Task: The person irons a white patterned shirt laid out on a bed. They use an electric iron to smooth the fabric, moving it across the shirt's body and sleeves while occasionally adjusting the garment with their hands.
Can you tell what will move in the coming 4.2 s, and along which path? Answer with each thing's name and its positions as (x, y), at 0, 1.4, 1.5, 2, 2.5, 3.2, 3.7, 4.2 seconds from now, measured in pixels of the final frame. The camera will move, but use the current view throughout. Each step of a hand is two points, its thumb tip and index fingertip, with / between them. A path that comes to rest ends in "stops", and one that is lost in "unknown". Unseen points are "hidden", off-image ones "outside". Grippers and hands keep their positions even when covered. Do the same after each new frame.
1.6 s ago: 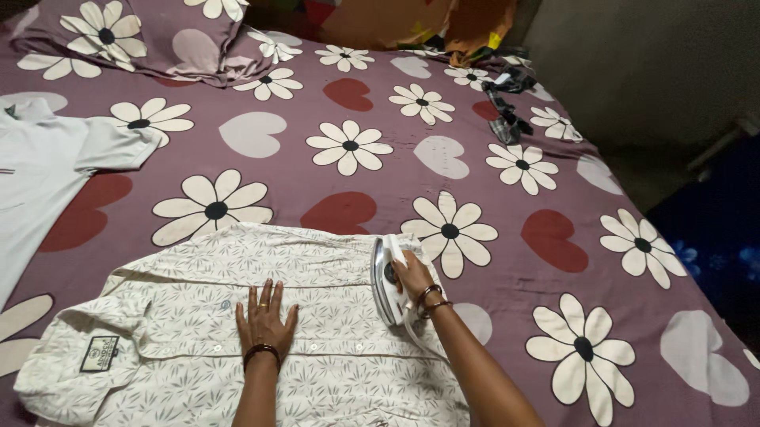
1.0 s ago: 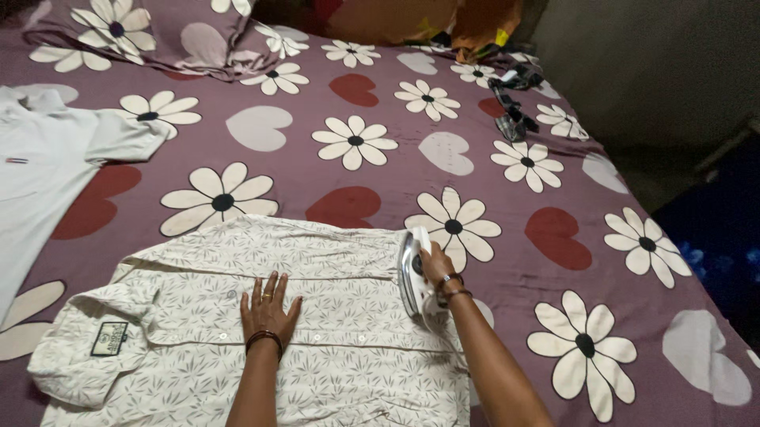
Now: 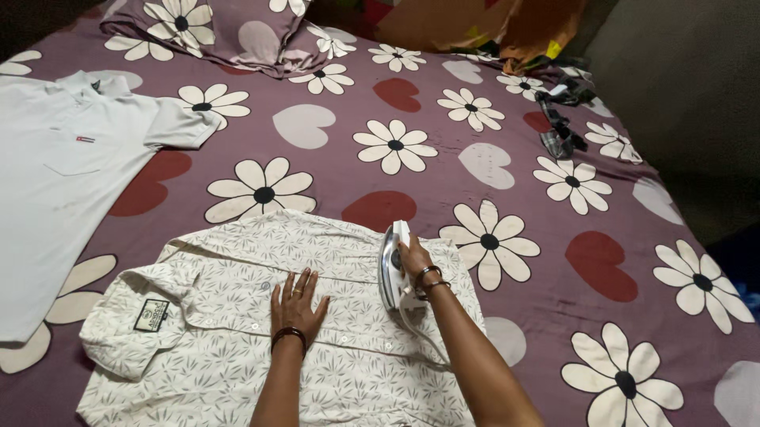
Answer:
white electric iron: (395, 268) (364, 280) (362, 271) (350, 274) (340, 279) (323, 266) (302, 260) (283, 256)
left hand: (327, 299)/(314, 272) (316, 300)/(300, 275) (315, 300)/(299, 275) (313, 300)/(299, 275) (298, 294)/(283, 273) (277, 312)/(269, 287) (273, 315)/(266, 291) (268, 312)/(262, 290)
right hand: (400, 244)/(406, 236) (366, 256)/(367, 252) (365, 246)/(365, 242) (349, 248)/(348, 247) (340, 254)/(340, 253) (312, 248)/(317, 234) (290, 245)/(293, 229) (272, 243)/(272, 235)

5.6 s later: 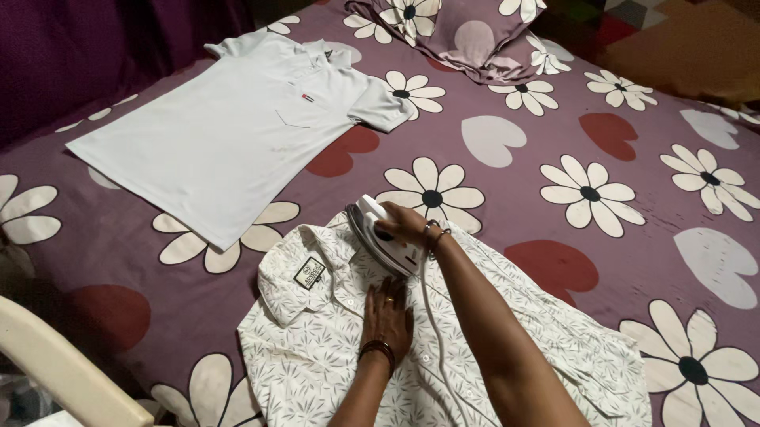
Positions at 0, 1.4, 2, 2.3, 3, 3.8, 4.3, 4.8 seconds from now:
white electric iron: (381, 237) (407, 252) (420, 266) (449, 261) (472, 273) (512, 296) (548, 323) (568, 334)
left hand: (411, 309)/(400, 280) (389, 310)/(381, 274) (392, 304)/(386, 273) (407, 306)/(397, 275) (418, 307)/(414, 272) (427, 314)/(436, 281) (486, 345)/(484, 305) (489, 346)/(484, 308)
right hand: (377, 225)/(378, 217) (405, 230)/(412, 229) (423, 240)/(427, 235) (451, 233)/(458, 237) (475, 250)/(485, 247) (518, 272)/(533, 263) (557, 296)/(567, 291) (578, 308)/(586, 309)

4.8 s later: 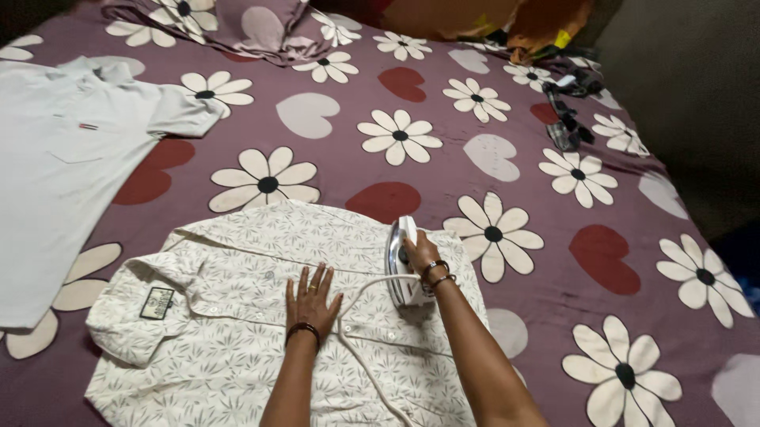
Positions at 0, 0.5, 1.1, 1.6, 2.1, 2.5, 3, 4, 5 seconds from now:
white electric iron: (406, 261) (431, 270) (454, 272) (467, 282) (467, 282) (462, 277) (479, 315) (493, 359) (417, 289)
left hand: (341, 297)/(329, 268) (342, 296)/(331, 268) (343, 297)/(331, 269) (343, 298)/(331, 269) (341, 300)/(331, 271) (341, 301)/(331, 272) (337, 317)/(327, 287) (317, 359)/(307, 325) (315, 356)/(305, 323)
right hand: (404, 238)/(413, 237) (430, 247)/(440, 243) (456, 251)/(462, 251) (472, 261)/(476, 261) (472, 260)/(476, 258) (466, 255)/(471, 257) (483, 290)/(483, 291) (497, 334)/(501, 327) (416, 267)/(427, 262)

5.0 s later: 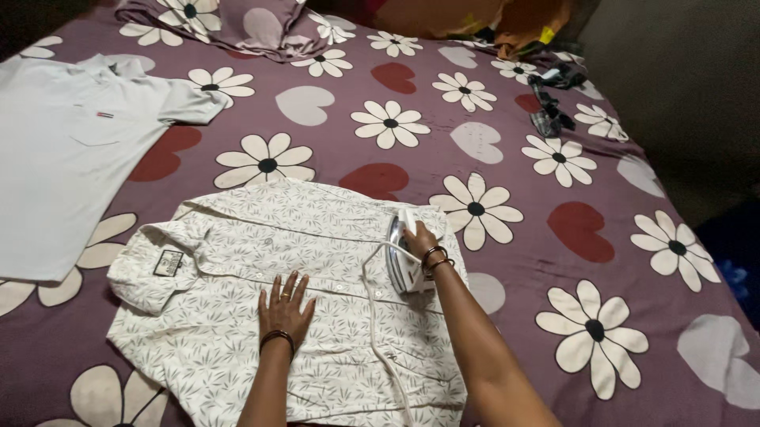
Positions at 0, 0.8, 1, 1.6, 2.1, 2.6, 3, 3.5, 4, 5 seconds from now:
white electric iron: (406, 251) (427, 239) (426, 237) (449, 255) (479, 257) (587, 258) (599, 269) (601, 270) (601, 277) (600, 282)
left hand: (314, 301)/(305, 275) (315, 299)/(306, 273) (314, 301)/(305, 275) (312, 304)/(304, 277) (317, 302)/(308, 276) (315, 305)/(307, 278) (315, 304)/(307, 277) (318, 306)/(309, 279) (316, 307)/(308, 280) (314, 330)/(305, 304)
right hand: (404, 231)/(414, 228) (428, 223)/(432, 222) (426, 217)/(435, 214) (450, 238)/(456, 234) (483, 238)/(485, 240) (567, 268)/(581, 262) (563, 279)/(566, 273) (561, 278)/(571, 269) (559, 282)/(583, 272) (447, 379)/(442, 374)

